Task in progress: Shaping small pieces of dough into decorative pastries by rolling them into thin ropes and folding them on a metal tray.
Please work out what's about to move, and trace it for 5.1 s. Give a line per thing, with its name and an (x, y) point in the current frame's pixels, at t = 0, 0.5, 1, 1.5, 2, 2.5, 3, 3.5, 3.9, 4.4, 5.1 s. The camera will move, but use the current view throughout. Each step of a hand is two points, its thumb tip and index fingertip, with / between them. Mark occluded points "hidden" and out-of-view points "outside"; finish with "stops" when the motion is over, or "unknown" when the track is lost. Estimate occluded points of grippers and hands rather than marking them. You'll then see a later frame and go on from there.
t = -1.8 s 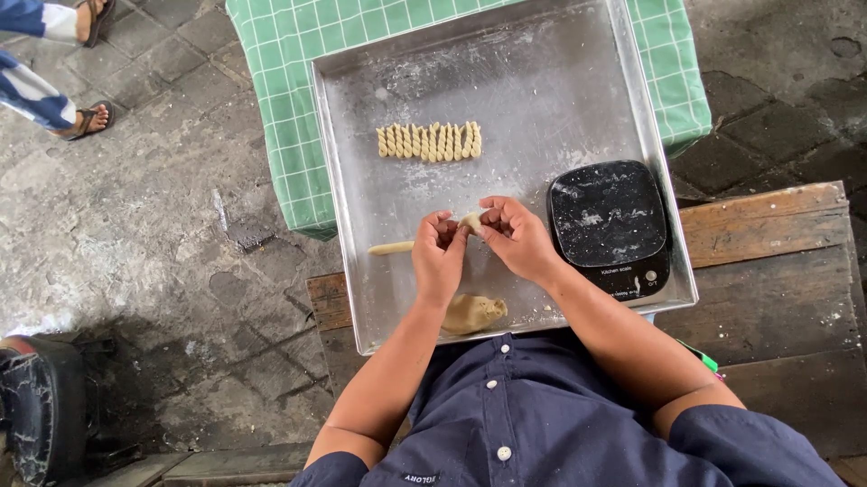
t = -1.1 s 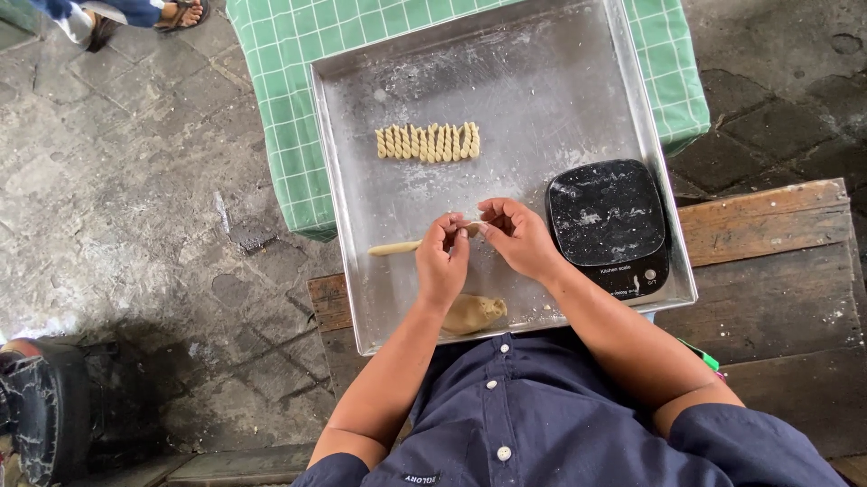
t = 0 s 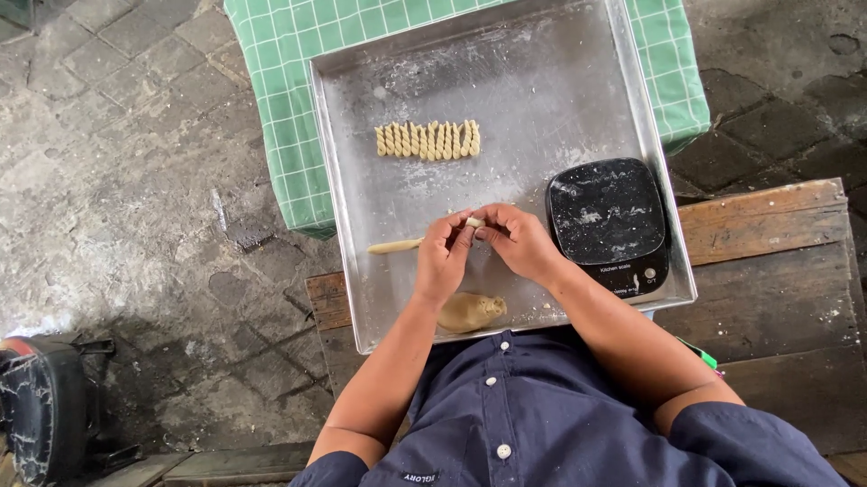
right hand: (477, 228)/(474, 217) (480, 219)/(475, 220) (479, 225)/(479, 231) (477, 220)/(475, 231) (480, 227)/(483, 231) (477, 223)/(481, 230) (479, 229)/(482, 234) (478, 231)/(477, 232) (482, 228)/(484, 203) (476, 228)/(476, 221) (482, 221)/(481, 199)

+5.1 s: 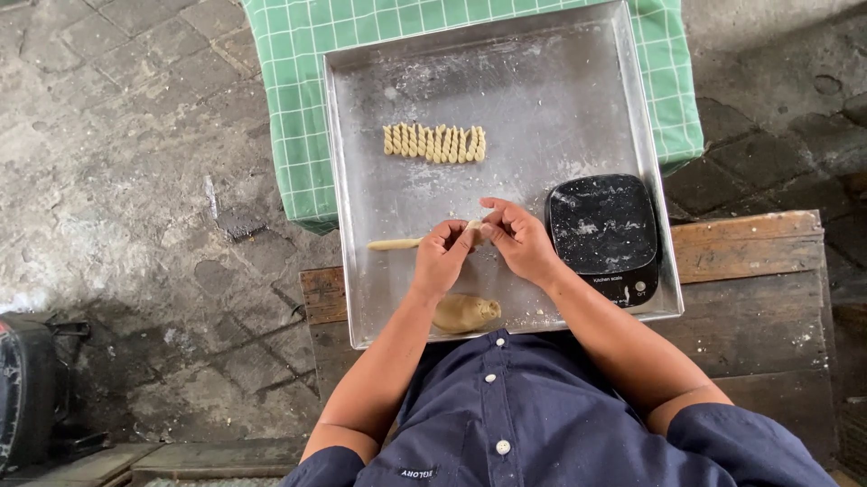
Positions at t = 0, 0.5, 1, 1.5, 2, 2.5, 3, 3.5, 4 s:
right hand: (484, 224)/(485, 203) (474, 234)/(474, 225) (484, 232)/(482, 214) (484, 233)/(483, 225) (490, 243)/(488, 237) (486, 235)/(492, 228) (491, 239)/(485, 220) (483, 233)/(483, 229) (489, 233)/(481, 229)

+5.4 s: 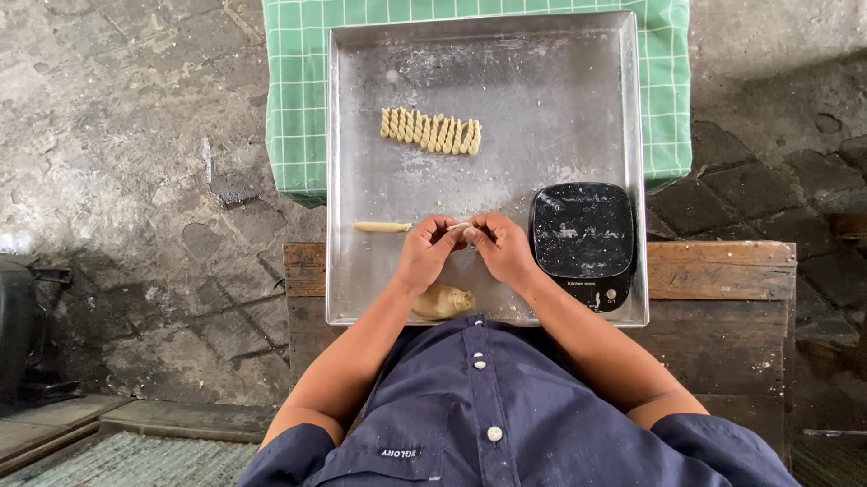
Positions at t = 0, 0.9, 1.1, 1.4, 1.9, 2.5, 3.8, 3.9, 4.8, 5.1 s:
right hand: (469, 224)/(467, 229) (474, 228)/(480, 198) (476, 229)/(478, 215) (463, 232)/(462, 226) (466, 229)/(466, 216) (463, 234)/(467, 217) (470, 233)/(472, 206) (469, 233)/(472, 207) (464, 238)/(471, 218) (468, 233)/(471, 226)

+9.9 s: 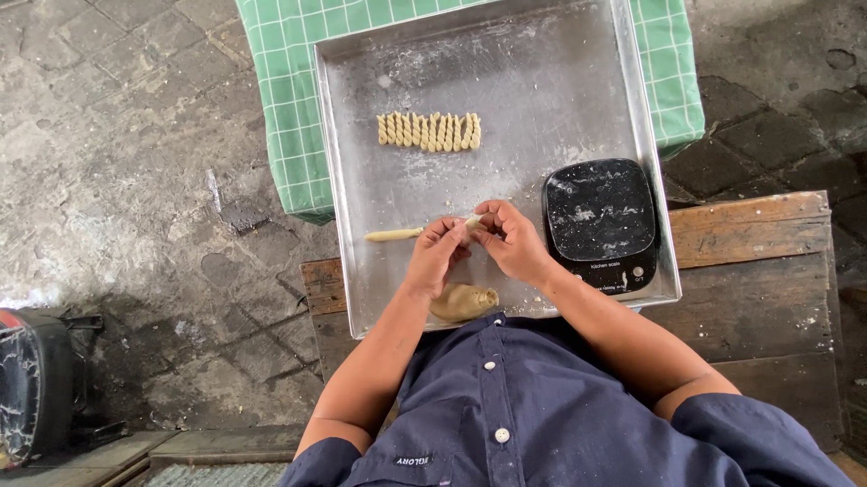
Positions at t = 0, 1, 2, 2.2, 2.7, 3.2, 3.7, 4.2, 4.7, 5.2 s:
left hand: (460, 223)/(464, 228) (465, 226)/(469, 229) (468, 226)/(469, 222) (464, 229)/(467, 223) (468, 233)/(465, 225) (472, 234)/(471, 221) (477, 235)/(470, 218) (473, 230)/(472, 226) stops
right hand: (473, 233)/(475, 210) (483, 220)/(474, 218) (477, 227)/(477, 212) (477, 230)/(477, 217) (476, 230)/(477, 224) (476, 228)/(479, 221) (475, 226)/(479, 225) (479, 229)/(485, 225) (478, 227)/(480, 227) (478, 227)/(481, 232)

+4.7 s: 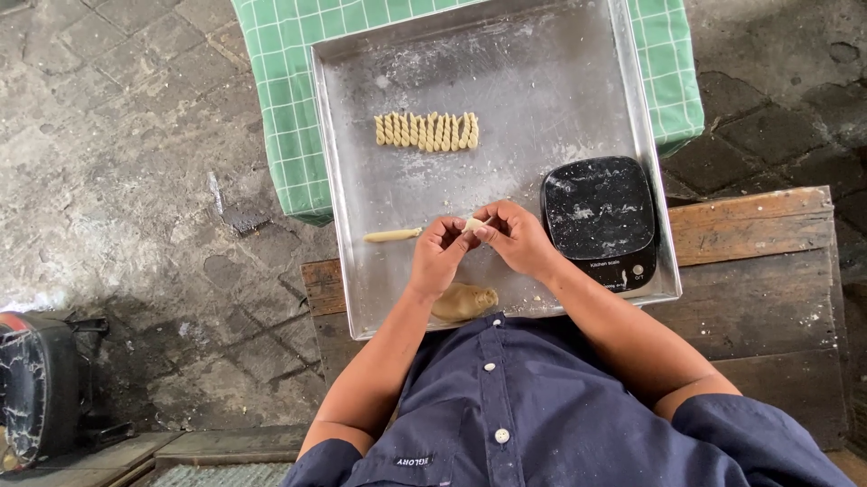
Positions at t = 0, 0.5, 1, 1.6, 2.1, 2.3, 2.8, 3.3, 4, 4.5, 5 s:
right hand: (476, 227)/(478, 227) (475, 227)/(478, 232) (475, 230)/(478, 235) (478, 225)/(480, 229) (481, 218)/(473, 218) (479, 226)/(480, 228) (479, 228)/(482, 185) (477, 230)/(473, 215) (479, 233)/(478, 226) stops

